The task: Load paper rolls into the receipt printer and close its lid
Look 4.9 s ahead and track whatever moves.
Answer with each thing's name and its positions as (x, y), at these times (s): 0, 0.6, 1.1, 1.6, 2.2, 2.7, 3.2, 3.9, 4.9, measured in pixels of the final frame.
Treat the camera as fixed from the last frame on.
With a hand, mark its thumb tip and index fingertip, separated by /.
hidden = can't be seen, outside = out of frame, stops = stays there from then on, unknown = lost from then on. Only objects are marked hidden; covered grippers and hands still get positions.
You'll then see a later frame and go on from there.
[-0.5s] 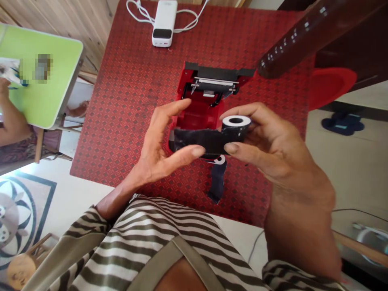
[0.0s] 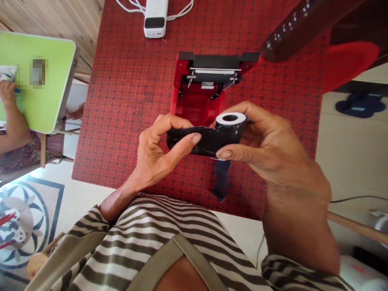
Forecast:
black paper roll with white ends: (230, 129) (217, 128) (201, 119) (195, 116) (194, 116) (192, 117) (195, 115) (195, 117) hidden
black and red receipt printer lid: (213, 68) (213, 68) (213, 68) (213, 68) (213, 68) (213, 68) (213, 68) (213, 68) (201, 102)
left hand: (200, 133)/(193, 139) (191, 139)/(188, 143) (180, 145)/(178, 129) (168, 138)/(172, 126) (166, 135)/(170, 129) (167, 133)/(172, 126) (193, 133)/(200, 132) (190, 134)/(200, 132) (181, 138)/(196, 142)
right hand: (206, 167)/(222, 129) (205, 147)/(213, 123) (200, 121)/(190, 118) (183, 120)/(185, 121) (185, 120)/(190, 125) (193, 139)/(186, 140) (197, 133)/(195, 137) (209, 133)/(198, 134) (226, 127)/(209, 118)

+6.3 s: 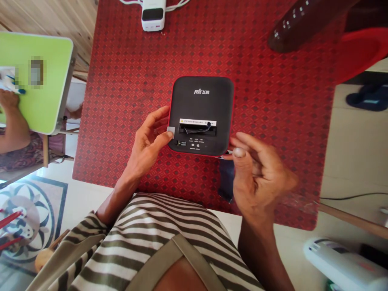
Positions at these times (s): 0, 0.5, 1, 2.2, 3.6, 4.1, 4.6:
black paper roll with white ends: hidden hidden (194, 115) (231, 106) stops
black paper roll with white ends: (226, 162) (226, 162) (226, 162) (226, 162) (221, 154) (272, 144) (222, 138)
left hand: (172, 134)/(171, 108) (173, 130)/(170, 107) (174, 132)/(169, 108) (170, 131)/(169, 113) (169, 129)/(166, 112) (196, 164)/(189, 117) (233, 213)/(253, 172)
right hand: (232, 148)/(234, 132) (229, 150)/(236, 133) (240, 130)/(230, 122) (218, 110)/(221, 98) (214, 158)/(211, 146) (259, 157)/(240, 132) (205, 146)/(202, 122)

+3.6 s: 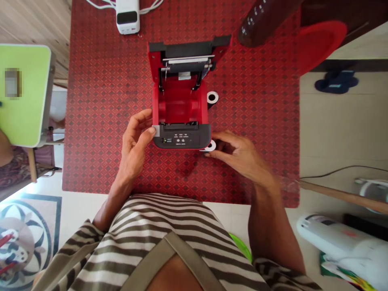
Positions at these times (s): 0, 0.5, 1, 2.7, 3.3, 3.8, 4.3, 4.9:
black paper roll with white ends: (209, 148) (247, 132) (201, 131) (220, 124) (214, 122) (183, 114) (176, 111) (176, 110)
left hand: (154, 128)/(151, 113) (181, 159)/(167, 113) (216, 200)/(228, 158) unknown
right hand: (202, 152)/(199, 141) (236, 145)/(219, 124) (185, 140)/(181, 118) (184, 130)/(173, 113) (191, 135)/(174, 107) (187, 120)/(175, 115) (187, 110)/(177, 113) (183, 109)/(175, 116)

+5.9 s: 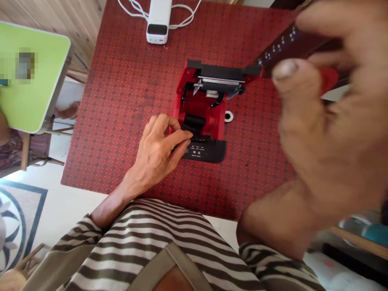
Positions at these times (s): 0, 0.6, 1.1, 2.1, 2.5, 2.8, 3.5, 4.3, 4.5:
black and red receipt printer lid: (219, 78) (205, 107) (205, 111) (220, 78) stops
left hand: (183, 137)/(192, 137) (187, 143)/(191, 145) (184, 132)/(176, 100) (174, 137)/(168, 118) (170, 141)/(169, 123) (169, 143)/(169, 121) (171, 132)/(166, 114) (162, 125)/(166, 118) (163, 124)/(166, 119)
right hand: (271, 69)/(250, 48) (225, 135)/(208, 125) (216, 147)/(203, 130) (241, 153)/(227, 147) (218, 155)/(207, 159) (227, 150)/(213, 161) unknown

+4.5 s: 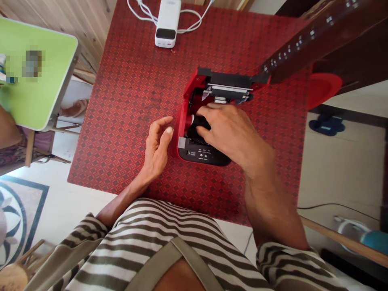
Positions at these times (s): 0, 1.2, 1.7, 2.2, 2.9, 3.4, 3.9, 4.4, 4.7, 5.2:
black paper roll with white ends: (236, 121) (236, 121) (233, 121) (309, 119) (257, 192) (249, 177) (237, 166) (209, 126) (202, 122) (199, 122)
black paper roll with white ends: (199, 122) (237, 153) (227, 173) stops
right hand: (200, 124)/(194, 123) (219, 158)/(220, 142) (219, 129)/(223, 114) (268, 130)/(273, 116) (226, 180)/(232, 158) (243, 175)/(233, 156) (232, 181)/(214, 153) (210, 135)/(200, 122) (208, 128)/(196, 125) (191, 123)/(195, 128)

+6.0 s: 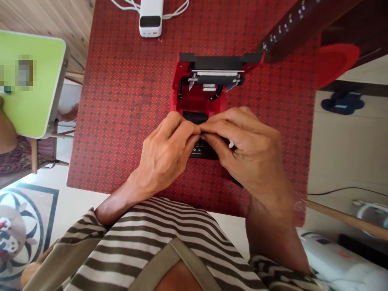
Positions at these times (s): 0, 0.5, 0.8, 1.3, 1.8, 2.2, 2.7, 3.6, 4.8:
black and red receipt printer lid: (216, 70) (216, 70) (216, 70) (216, 70) (206, 95) (201, 106) stops
left hand: (194, 133)/(198, 135) (197, 143)/(206, 131) (196, 142)/(207, 137) (185, 141)/(202, 145) (186, 147)/(196, 151) (188, 146)/(197, 150) (173, 127)/(160, 101) (176, 135)/(170, 111) (173, 135)/(171, 116)
right hand: (202, 130)/(184, 138) (209, 139)/(196, 145) (211, 140)/(197, 144) (228, 136)/(223, 121) (244, 106)/(218, 87) (218, 142)/(201, 131) (220, 142)/(205, 128) (224, 169)/(212, 167) (191, 110)/(187, 115)

